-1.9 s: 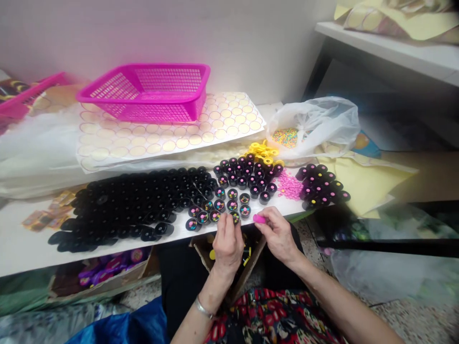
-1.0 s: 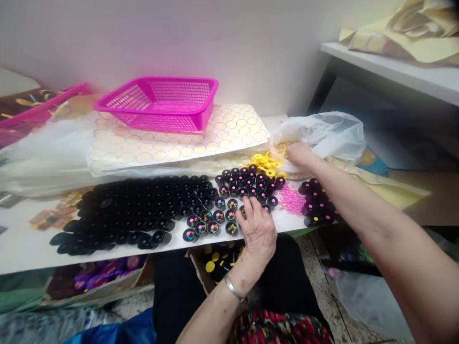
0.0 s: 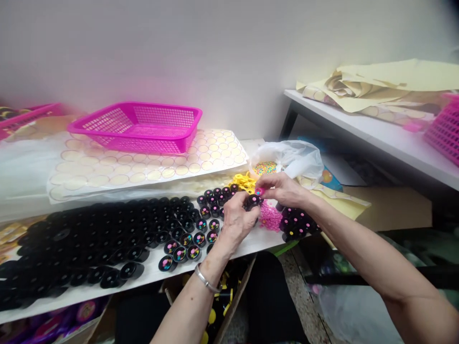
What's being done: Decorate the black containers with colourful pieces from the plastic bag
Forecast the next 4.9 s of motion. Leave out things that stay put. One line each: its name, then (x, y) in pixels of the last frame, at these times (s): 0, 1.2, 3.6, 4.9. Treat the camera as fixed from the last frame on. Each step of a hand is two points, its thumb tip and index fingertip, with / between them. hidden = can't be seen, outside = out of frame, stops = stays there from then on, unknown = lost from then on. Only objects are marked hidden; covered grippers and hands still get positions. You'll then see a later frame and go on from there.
small pink scoop: (260, 191) (260, 242) hidden (248, 229)
round black container: (255, 200) (171, 289) (197, 249) (197, 249)
left hand: (256, 205)/(256, 198) (182, 289)/(175, 276) (221, 257)/(212, 249) (238, 247)/(235, 233)
right hand: (261, 196)/(259, 195) (260, 250)/(260, 239) unknown

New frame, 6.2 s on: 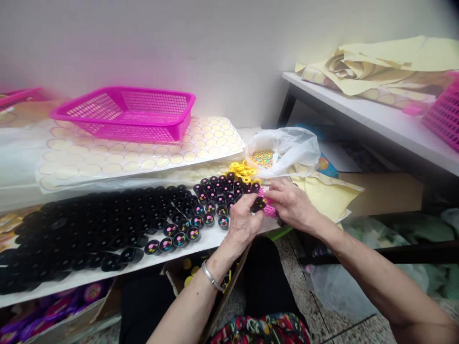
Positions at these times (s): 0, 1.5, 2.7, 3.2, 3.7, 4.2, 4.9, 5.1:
small pink scoop: (262, 193) (261, 195) hidden hidden (261, 156) (261, 170) (270, 183) (270, 177)
round black container: (258, 204) (256, 208) (216, 231) stops
round black container: hidden hidden (249, 206) (249, 206) (249, 203) (251, 202) (264, 188) (269, 176)
left hand: (259, 211)/(263, 198) (261, 216)/(262, 201) (220, 236)/(212, 223) (250, 223)/(251, 213) (254, 207)/(248, 205) (257, 208)/(247, 207) (266, 191)/(262, 188) (272, 178)/(267, 178)
right hand: (271, 200)/(265, 203) (268, 204)/(261, 206) (273, 158)/(275, 159) unknown

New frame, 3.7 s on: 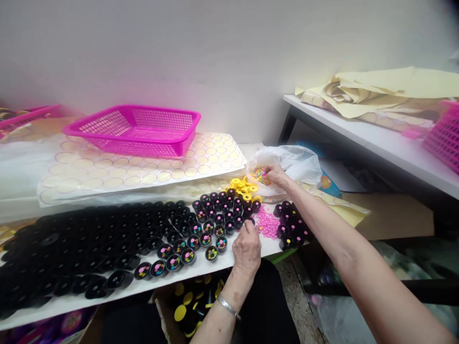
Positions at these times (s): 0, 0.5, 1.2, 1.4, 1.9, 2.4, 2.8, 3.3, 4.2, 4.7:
small pink scoop: (263, 173) (262, 188) (272, 202) (272, 196) (274, 183) (277, 182) (275, 174) (271, 175) (263, 176) (260, 172)
round black container: (250, 223) (252, 221) (266, 207) (271, 194) (270, 191) (271, 201) (233, 276) (203, 267) (201, 258) (201, 258)
left hand: (255, 227)/(249, 224) (259, 228)/(248, 226) (268, 211)/(263, 207) (274, 196)/(269, 197) (276, 195)/(269, 192) (276, 207)/(271, 205) (237, 277)/(236, 274) (209, 269)/(199, 259) (185, 210)/(189, 206) unknown
right hand: (262, 178)/(263, 177) (262, 194)/(263, 190) (274, 207)/(271, 210) (279, 195)/(276, 197) (276, 193)/(276, 193) (276, 185)/(273, 185) (274, 178)/(274, 178) (265, 183)/(266, 181) (263, 182)/(262, 181) (258, 177)/(260, 174)

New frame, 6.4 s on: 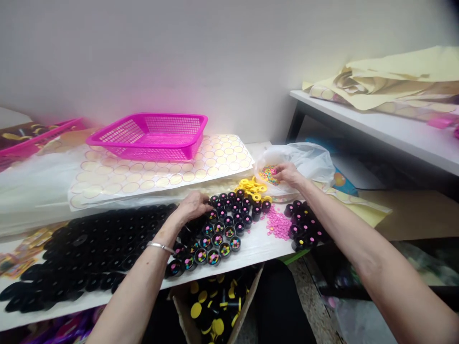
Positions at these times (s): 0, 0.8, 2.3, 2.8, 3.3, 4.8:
small pink scoop: (274, 172) (271, 170) (282, 173) hidden hidden (262, 172)
round black container: (209, 204) (256, 175) (202, 197) hidden hidden (205, 204)
round black container: hidden hidden (216, 201) (216, 201) (208, 205) (248, 181)
left hand: (213, 207)/(209, 210) (261, 181)/(261, 166) (206, 200)/(205, 191) unknown
right hand: (272, 176)/(274, 174) (271, 175)/(269, 174) (281, 176)/(280, 177) (276, 183)/(276, 180) (274, 183)/(273, 182) (264, 177)/(262, 174)

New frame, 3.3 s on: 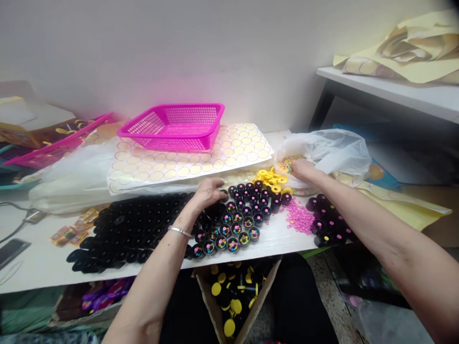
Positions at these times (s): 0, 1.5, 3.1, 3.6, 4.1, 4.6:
round black container: (225, 194) (267, 171) (240, 176) (293, 163) (283, 166) (244, 161)
handful of colourful beads: hidden hidden hidden hidden (292, 168) (304, 162)
left hand: (227, 195)/(227, 188) (271, 178)/(272, 164) (243, 182)/(245, 169) (288, 168)/(299, 161) (291, 174)/(288, 162) (251, 172)/(246, 157)
right hand: (294, 174)/(292, 173) (284, 167)/(283, 164) (292, 166)/(293, 168) (292, 150)/(291, 153) (306, 157)/(294, 154) (311, 151)/(304, 152)

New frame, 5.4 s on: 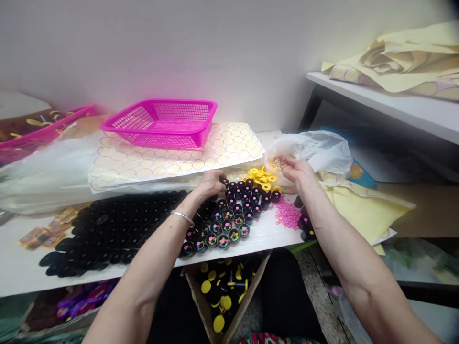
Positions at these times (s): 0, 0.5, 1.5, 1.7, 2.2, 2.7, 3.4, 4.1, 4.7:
round black container: (223, 180) (224, 185) (218, 190) stops
round black container: (232, 186) (232, 186) (232, 186) (232, 186) (225, 186) (229, 189) (264, 168) (268, 170) (254, 172)
handful of colourful beads: hidden hidden (281, 173) (279, 173) (279, 170) (274, 175) (268, 166) hidden hidden
left hand: (225, 189)/(227, 185) (227, 191)/(226, 187) (215, 179)/(217, 178) (211, 188)/(209, 186) (228, 195)/(231, 190) (230, 198)/(228, 196) (261, 180)/(265, 171) (275, 180)/(275, 172) (266, 180)/(266, 167)

